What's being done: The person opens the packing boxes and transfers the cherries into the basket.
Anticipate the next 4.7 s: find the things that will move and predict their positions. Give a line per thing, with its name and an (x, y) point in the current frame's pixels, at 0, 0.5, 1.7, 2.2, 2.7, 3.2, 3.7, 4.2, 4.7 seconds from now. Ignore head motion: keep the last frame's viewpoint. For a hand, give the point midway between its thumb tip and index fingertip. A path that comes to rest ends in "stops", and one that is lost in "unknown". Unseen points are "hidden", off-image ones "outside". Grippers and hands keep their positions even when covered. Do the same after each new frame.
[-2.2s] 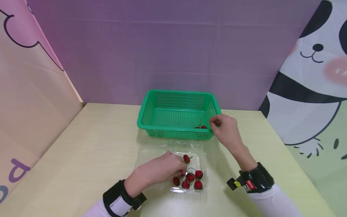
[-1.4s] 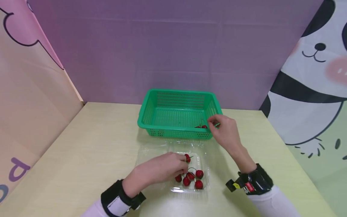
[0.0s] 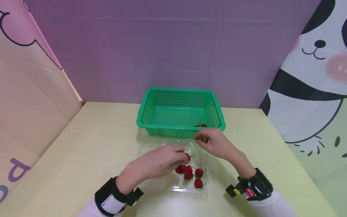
pair of red cherries: (184, 170) (184, 167) (182, 146) (178, 136) (172, 123) (164, 115) (160, 118) (157, 121) (158, 124)
left hand: (186, 165) (186, 163) (180, 142) (173, 132) (165, 123) (159, 117) (157, 118) stops
right hand: (196, 142) (194, 149) (191, 162) (190, 161) (190, 160) (190, 160) (192, 160) (191, 157) (191, 157)

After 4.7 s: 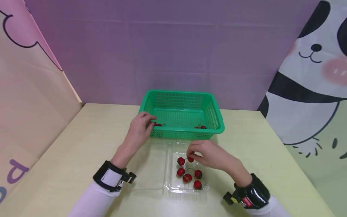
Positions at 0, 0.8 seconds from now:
left hand: (156, 121) (162, 125)

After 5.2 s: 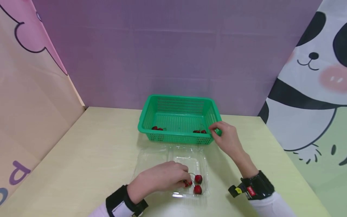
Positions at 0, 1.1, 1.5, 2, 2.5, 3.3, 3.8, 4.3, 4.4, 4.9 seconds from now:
pair of red cherries: (187, 183) (185, 186) (185, 184) (184, 181) (183, 176) (180, 166) (176, 158) (173, 148) (172, 145) (166, 134)
left hand: (186, 186) (187, 186) (186, 182) (186, 180) (186, 175) (184, 163) (179, 153) (175, 143) (174, 140) (167, 128)
right hand: (212, 130) (211, 132) (211, 132) (209, 134) (202, 143) (194, 159) (191, 175) (193, 178) stops

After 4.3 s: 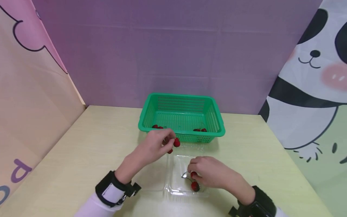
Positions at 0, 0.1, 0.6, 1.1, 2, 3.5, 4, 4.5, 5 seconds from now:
pair of red cherries: (173, 146) (172, 143) (167, 132) (160, 124) (157, 122) (155, 126) stops
pair of red cherries: (195, 181) (195, 181) (194, 181) (194, 181) (193, 178) (188, 164) (194, 149) (201, 131) (204, 124)
left hand: (175, 141) (174, 138) (167, 127) (160, 121) (156, 117) (153, 121) (151, 122) (150, 124) (150, 125)
right hand: (194, 176) (194, 176) (195, 177) (195, 178) (193, 176) (190, 163) (197, 148) (205, 130) (208, 123)

